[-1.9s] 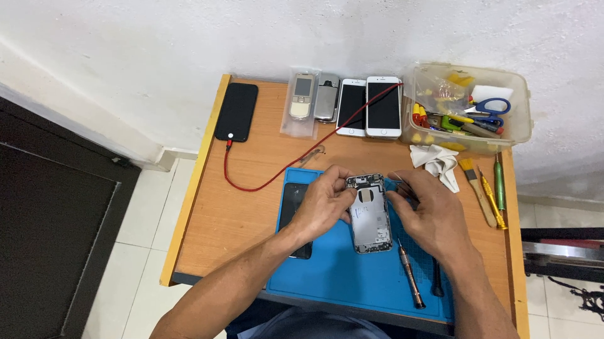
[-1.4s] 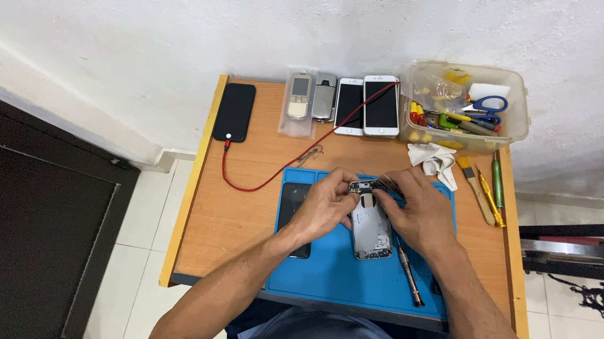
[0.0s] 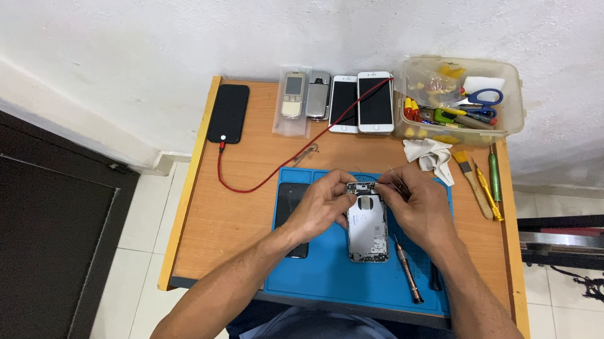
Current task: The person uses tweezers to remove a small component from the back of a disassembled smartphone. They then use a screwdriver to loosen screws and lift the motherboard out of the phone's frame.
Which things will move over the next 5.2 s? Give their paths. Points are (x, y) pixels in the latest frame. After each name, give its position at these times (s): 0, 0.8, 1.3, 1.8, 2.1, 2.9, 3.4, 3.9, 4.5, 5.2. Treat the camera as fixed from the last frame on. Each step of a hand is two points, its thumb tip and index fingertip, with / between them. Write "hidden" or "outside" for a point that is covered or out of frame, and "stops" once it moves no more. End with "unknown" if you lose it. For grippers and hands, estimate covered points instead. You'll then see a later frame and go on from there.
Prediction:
metal tweezers: (399, 185) (396, 188) (383, 194) stops
right hand: (381, 186)/(382, 179) (390, 186)/(387, 181) (380, 193)/(378, 193) stops

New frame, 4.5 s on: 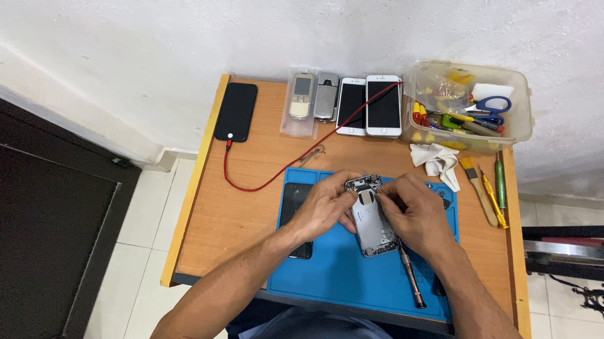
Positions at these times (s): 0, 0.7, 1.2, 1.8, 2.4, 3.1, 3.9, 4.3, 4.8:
metal tweezers: (386, 196) (386, 196) (385, 198) (385, 198) (386, 197) (386, 195) (372, 195) stops
right hand: (381, 193)/(381, 193) (381, 193)/(380, 192) (380, 198)/(379, 194) (380, 195)/(380, 192) (381, 195)/(380, 192) (382, 193)/(380, 191) (378, 200)/(372, 192) stops

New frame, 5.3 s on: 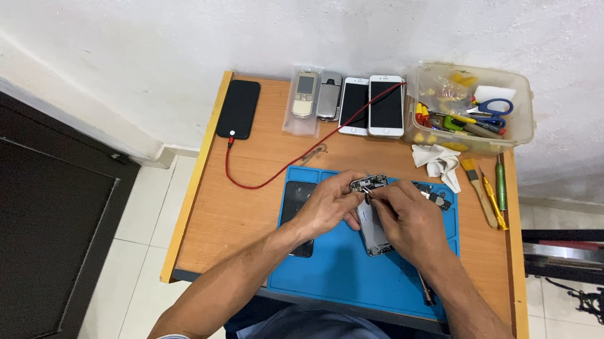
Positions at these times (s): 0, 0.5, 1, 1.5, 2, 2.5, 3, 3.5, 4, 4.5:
opened silver smartphone housing: (375, 216) (378, 213) (380, 216) (381, 219) (377, 223) (381, 220) (376, 224) (374, 226) (377, 234) (380, 234)
metal tweezers: (372, 195) (385, 194) (401, 194) (404, 197) (397, 201) (404, 200) (401, 203) (400, 202) (401, 197) (405, 198)
left hand: (361, 195)/(370, 180) (360, 193)/(368, 177) (361, 195)/(370, 179) (359, 188)/(364, 185) (358, 194)/(355, 199) (359, 188)/(361, 184) (357, 191)/(362, 186) (357, 191)/(365, 189) (362, 200)/(369, 199) (366, 204)/(371, 197)
right hand: (377, 200)/(373, 194) (415, 184)/(412, 180) (388, 197)/(388, 204) (389, 203)/(390, 218) (383, 204)/(384, 221) (389, 200)/(390, 217) (384, 204)/(385, 219) (381, 207)/(382, 220) (381, 198)/(377, 205) (382, 198)/(380, 208)

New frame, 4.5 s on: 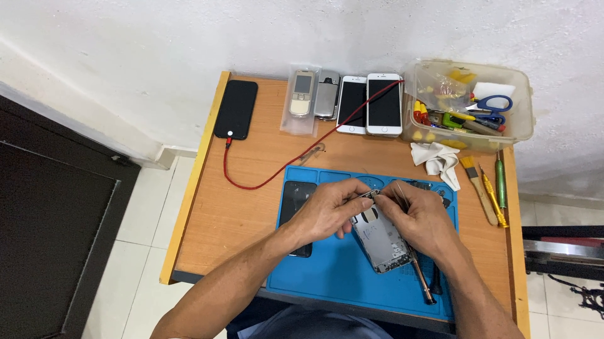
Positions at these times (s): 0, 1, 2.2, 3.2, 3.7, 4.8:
opened silver smartphone housing: (378, 233) (379, 230) (381, 225) (377, 221) (353, 229) (360, 225)
metal tweezers: (403, 196) (409, 193) (411, 192) (420, 185) (418, 202) (434, 176)
left hand: (364, 203)/(370, 196) (363, 202)/(369, 194) (352, 193)/(359, 196) (348, 195)/(357, 195) (343, 193)/(351, 198) (344, 197)/(351, 185)
right hand: (380, 197)/(378, 206) (386, 195)/(382, 198) (387, 189)/(386, 198) (420, 179)/(405, 184) (415, 175)/(417, 144) (404, 193)/(401, 185)

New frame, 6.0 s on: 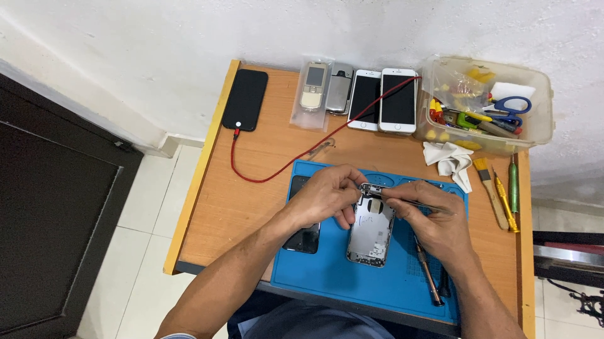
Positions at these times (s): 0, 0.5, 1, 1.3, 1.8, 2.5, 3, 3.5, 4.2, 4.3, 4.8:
opened silver smartphone housing: (372, 225) (372, 225) (372, 223) (371, 224) (367, 211) (369, 213) (369, 214) (370, 216) (366, 209) (365, 208) (359, 194)
metal tweezers: (415, 202) (423, 199) (423, 198) (421, 198) (435, 198) (420, 199) (419, 198) (414, 199) (428, 197) (428, 197) (419, 199)
left hand: (356, 196)/(364, 184) (357, 195)/(364, 184) (354, 193)/(363, 183) (353, 193)/(362, 182) (348, 184)/(356, 173) (349, 185)/(356, 174) (349, 185)/(357, 175) (351, 187)/(359, 177) (346, 180)/(354, 171) (346, 179)/(353, 169) (339, 166)/(347, 156)
right hand: (389, 198)/(385, 188) (397, 194)/(392, 186) (401, 191)/(398, 184) (395, 190)/(393, 184) (407, 192)/(407, 186) (394, 192)/(392, 181) (397, 192)/(393, 180) (395, 194)/(391, 181) (402, 189)/(401, 177) (404, 189)/(401, 178) (401, 194)/(398, 186)

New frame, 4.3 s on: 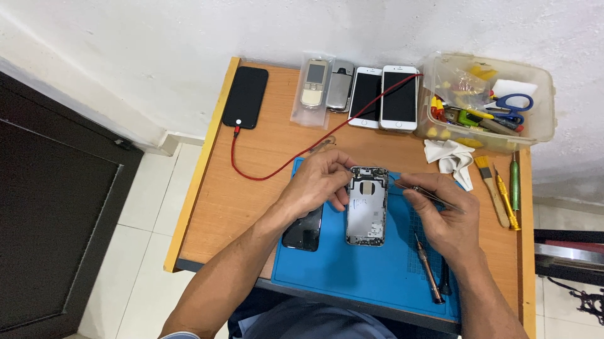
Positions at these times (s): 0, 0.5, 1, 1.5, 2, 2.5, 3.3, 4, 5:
opened silver smartphone housing: (366, 206) (359, 192) (363, 192) (364, 192) stops
metal tweezers: (429, 195) (421, 197) (424, 194) (417, 194) (398, 200) (397, 203) (433, 185) (421, 187) (398, 198)
left hand: (347, 177)/(354, 167) (340, 164)/(348, 154) (343, 163)/(351, 152) (345, 161)/(352, 152) (346, 162)/(352, 152) stops
right hand: (405, 187)/(402, 176) (402, 191)/(399, 184) (410, 188)/(403, 187) (399, 191)/(396, 188) (390, 200)/(381, 194) (385, 206)/(377, 199) (426, 181)/(415, 176) (415, 186)/(407, 181) (396, 195)/(389, 188)

